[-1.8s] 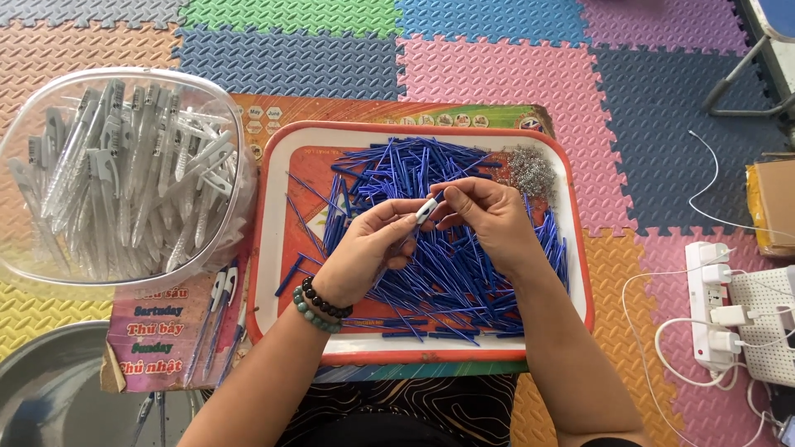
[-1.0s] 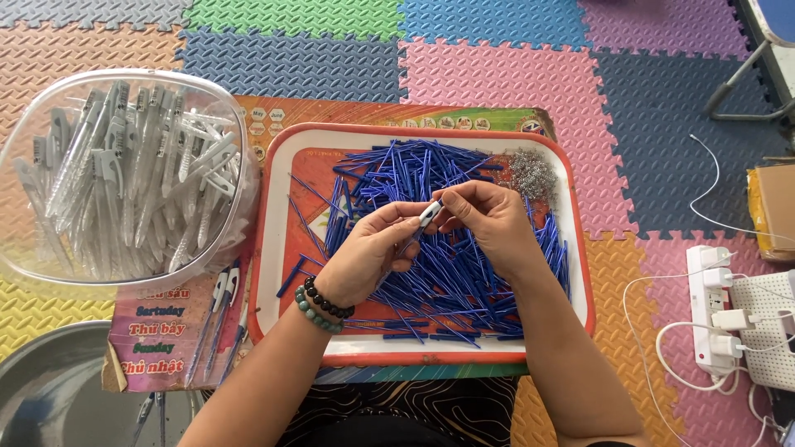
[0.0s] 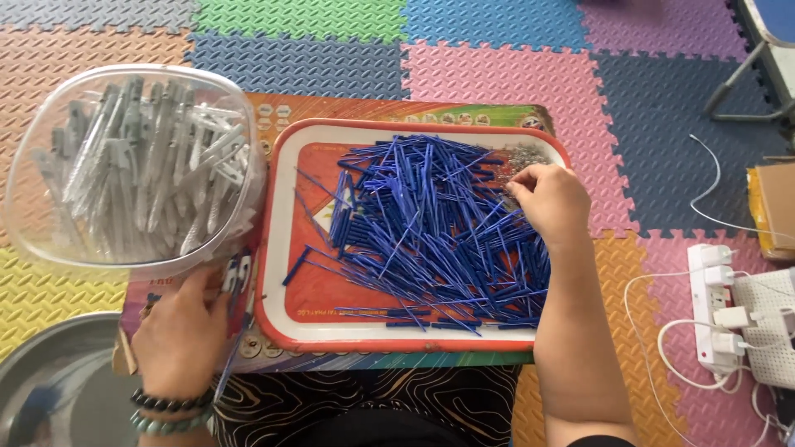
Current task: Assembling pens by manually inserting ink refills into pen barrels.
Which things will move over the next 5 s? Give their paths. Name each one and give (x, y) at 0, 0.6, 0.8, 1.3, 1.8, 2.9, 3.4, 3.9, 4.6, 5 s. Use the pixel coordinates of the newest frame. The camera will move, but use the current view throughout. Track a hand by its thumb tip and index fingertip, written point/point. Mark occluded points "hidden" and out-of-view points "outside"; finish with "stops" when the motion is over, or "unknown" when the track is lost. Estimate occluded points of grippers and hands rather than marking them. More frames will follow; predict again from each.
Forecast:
thin blue ink refill: hidden hidden hidden hidden hidden hidden hidden hidden (508, 161) (494, 177)
left hand: (223, 302)/(214, 276) (158, 174)/(151, 157) (172, 143)/(164, 131) (164, 143)/(165, 149) (170, 134)/(162, 150) (440, 235)/(447, 214) (437, 236)/(445, 211) (431, 223)/(436, 199) (430, 236)/(438, 206) (434, 248)/(444, 216)
right hand: (514, 189)/(518, 187) (518, 189)/(524, 177) (517, 180)/(515, 173) (518, 173)/(520, 170) (519, 177)/(518, 157) (460, 192)/(472, 178) (462, 199)/(471, 191) (487, 175)/(489, 170) (527, 150)/(558, 122) (518, 159)/(537, 132)

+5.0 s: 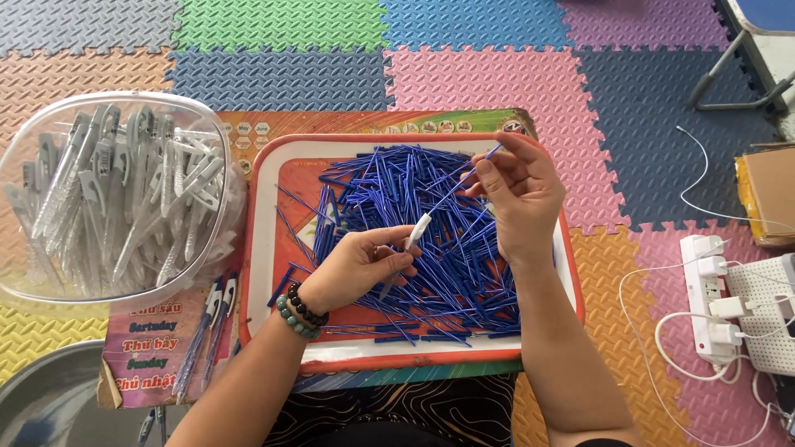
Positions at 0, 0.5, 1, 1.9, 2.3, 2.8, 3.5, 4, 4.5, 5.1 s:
clear pen barrel with white clip: (405, 252) (394, 240) (382, 234) (400, 257) (399, 258) (397, 258) (399, 253) (380, 250) (209, 348) (221, 353)
thin blue ink refill: (462, 183) (390, 253) hidden hidden hidden hidden hidden hidden hidden hidden
left hand: (407, 258)/(416, 224) (396, 243)/(402, 209) (386, 231)/(387, 195) (403, 264)/(413, 226) (402, 263)/(414, 228) (400, 260)/(412, 226) (400, 259)/(410, 225) (381, 262)/(394, 227) (205, 328)/(198, 308) (167, 308)/(150, 316)
right hand: (484, 164)/(501, 135) (428, 190)/(425, 184) (439, 223)/(435, 203) (438, 193)/(450, 183) (434, 199)/(439, 186) (431, 202)/(433, 199) (426, 207)/(430, 207) (439, 195)/(440, 186) (439, 194)/(440, 183) (509, 190)/(510, 186)

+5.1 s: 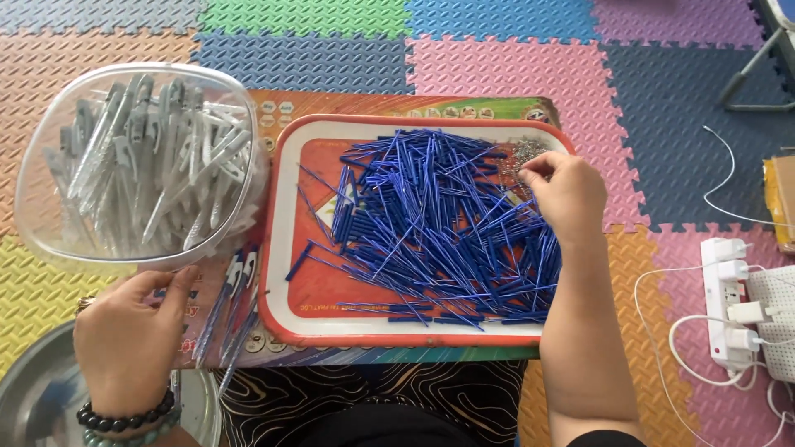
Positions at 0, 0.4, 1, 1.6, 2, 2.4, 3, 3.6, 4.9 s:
clear pen barrel with white clip: (240, 320) (240, 320) (237, 297) (244, 285) hidden hidden hidden hidden hidden
clear pen barrel with white clip: hidden hidden hidden hidden hidden hidden (389, 192) (393, 213) (418, 239)
bunch of assembled blue pens: (229, 308) (229, 308) (229, 301) (237, 287) stops
left hand: (189, 274)/(173, 281) (210, 244)/(202, 245) (247, 333)/(232, 278) (176, 206)/(171, 195) (212, 116)/(184, 116) (203, 106)/(189, 124) (392, 194)/(387, 185) (395, 215)/(395, 184) (419, 244)/(429, 202)
right hand: (525, 176)/(527, 173) (500, 184)/(502, 177) (503, 185)/(501, 174) (477, 197)/(484, 189) (517, 174)/(520, 172) (522, 173)/(521, 170) (502, 183)/(508, 181) (499, 172)/(497, 162) (478, 185)/(477, 175)

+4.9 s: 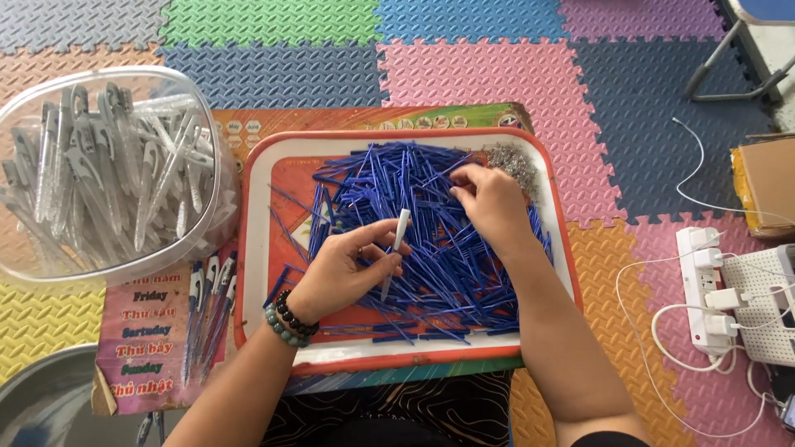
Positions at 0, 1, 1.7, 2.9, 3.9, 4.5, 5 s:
thin blue ink refill: hidden (425, 199) (379, 260) hidden hidden hidden hidden
short blue pen plunger: hidden hidden hidden (426, 194) (422, 207) (415, 207) hidden
left hand: (395, 258)/(402, 214) (393, 271)/(407, 226) (380, 251)/(383, 203) (391, 266)/(404, 223) (388, 252)/(401, 220) stops
right hand: (453, 191)/(452, 181) (427, 198)/(445, 161) (412, 230)/(424, 230) (437, 182)/(435, 168) (430, 192)/(433, 188) (420, 202)/(418, 202) (417, 201)/(422, 211)

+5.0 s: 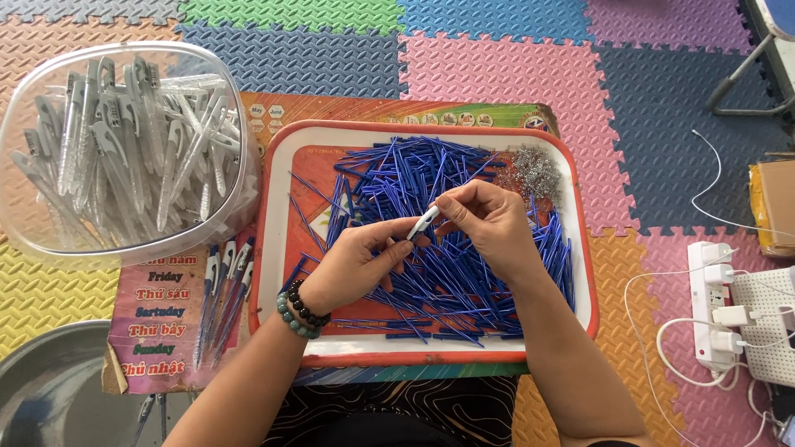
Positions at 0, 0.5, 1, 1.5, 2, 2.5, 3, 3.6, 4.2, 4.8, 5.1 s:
clear pen barrel with white clip: (405, 243) (403, 241) (234, 281) hidden hidden hidden hidden hidden hidden hidden hidden
clear pen barrel with white clip: hidden hidden hidden hidden hidden (362, 188) (428, 237) (424, 240) (413, 226) (421, 242) (422, 243)
thin blue ink refill: hidden hidden hidden hidden hidden hidden hidden hidden hidden (512, 157) (492, 167)
left hand: (405, 244)/(419, 216) (403, 242)/(417, 216) (236, 288)/(227, 260) (224, 256)/(210, 233) (181, 192)/(156, 160) (372, 211)/(372, 180) (430, 250)/(436, 218) (421, 248)/(425, 209) (416, 245)/(417, 200) (419, 261)/(427, 215) (420, 262)/(430, 216)
right hand: (442, 197)/(446, 208) (445, 195)/(444, 201) (530, 159)/(533, 160) (513, 190)/(519, 181) (516, 186)/(516, 158) (498, 169)/(500, 153) (469, 186)/(474, 174) (469, 198)/(476, 195) (466, 174)/(476, 170) (509, 163)/(569, 118) (492, 172)/(545, 123)

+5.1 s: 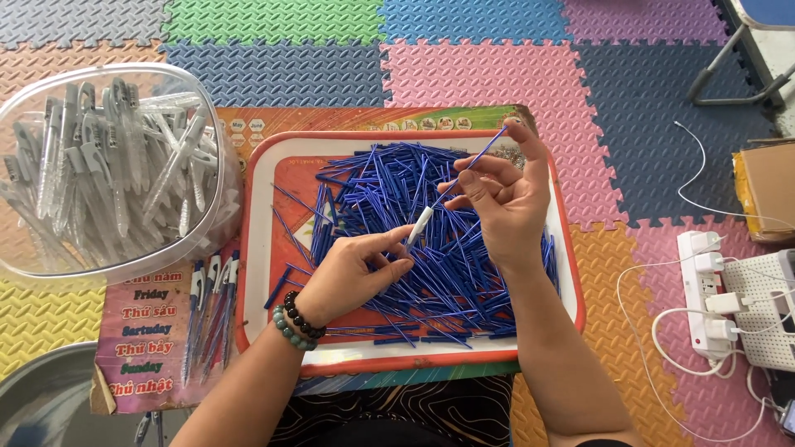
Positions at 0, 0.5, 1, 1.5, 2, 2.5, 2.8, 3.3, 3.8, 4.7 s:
clear pen barrel with white clip: (405, 247) (399, 242) (391, 229) (388, 225) (381, 221) (387, 227) (402, 245) (408, 254) (408, 255) (403, 248)
thin blue ink refill: (468, 168) (399, 242) hidden hidden hidden hidden hidden hidden hidden hidden
short blue pen plunger: hidden hidden hidden hidden (405, 214) (418, 222) (448, 200) (452, 207) (447, 208) (434, 206)
left hand: (403, 266)/(412, 220) (400, 257)/(404, 212) (395, 245)/(395, 205) (387, 237)/(390, 205) (382, 233)/(388, 209) (390, 236)/(394, 213) (406, 252)/(413, 227) (408, 264)/(419, 234) (409, 267)/(419, 237) (403, 259)/(411, 230)
right hand: (468, 173)/(518, 122) (455, 174)/(452, 162) (463, 186)/(466, 182) (474, 182)/(480, 177) (418, 225)/(420, 209) (425, 235)/(432, 211) (464, 186)/(472, 174) (471, 189)/(477, 176) (457, 192)/(465, 180) (442, 194)/(442, 189)

